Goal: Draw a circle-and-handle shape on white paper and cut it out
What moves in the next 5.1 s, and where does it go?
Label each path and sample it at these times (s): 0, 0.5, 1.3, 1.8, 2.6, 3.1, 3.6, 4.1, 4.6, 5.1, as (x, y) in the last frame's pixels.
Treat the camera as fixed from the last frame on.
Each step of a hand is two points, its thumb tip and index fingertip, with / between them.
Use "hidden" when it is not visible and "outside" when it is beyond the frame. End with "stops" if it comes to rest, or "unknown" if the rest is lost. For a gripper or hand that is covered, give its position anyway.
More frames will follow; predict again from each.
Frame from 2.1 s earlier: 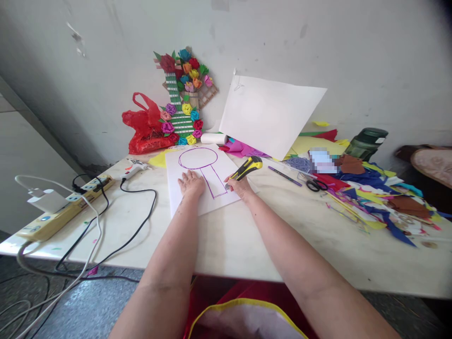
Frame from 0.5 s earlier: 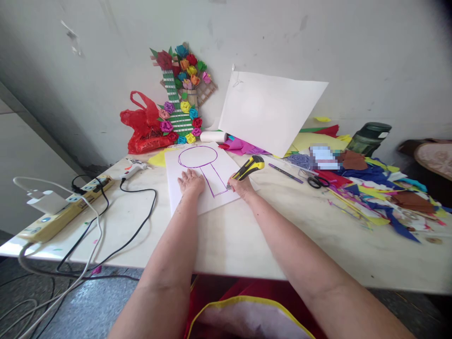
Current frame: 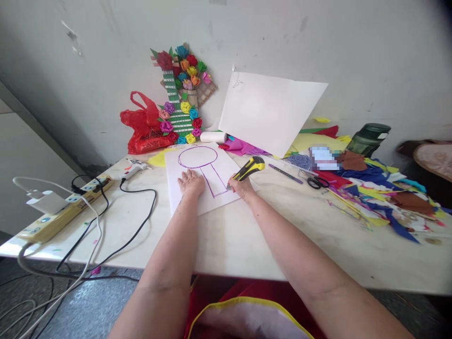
yellow and black utility knife: (248, 169) (248, 169) (249, 170) (249, 170) (235, 151) (224, 148) (220, 149) (222, 150) (225, 149) (217, 154)
right hand: (231, 183)/(229, 183) (231, 183)/(229, 184) (231, 184)/(230, 183) (230, 183)/(230, 183) (217, 159)/(217, 157) (206, 153)/(208, 154) (202, 153)/(204, 153) (202, 152)/(207, 155) (207, 151)/(210, 154) (200, 158)/(203, 160)

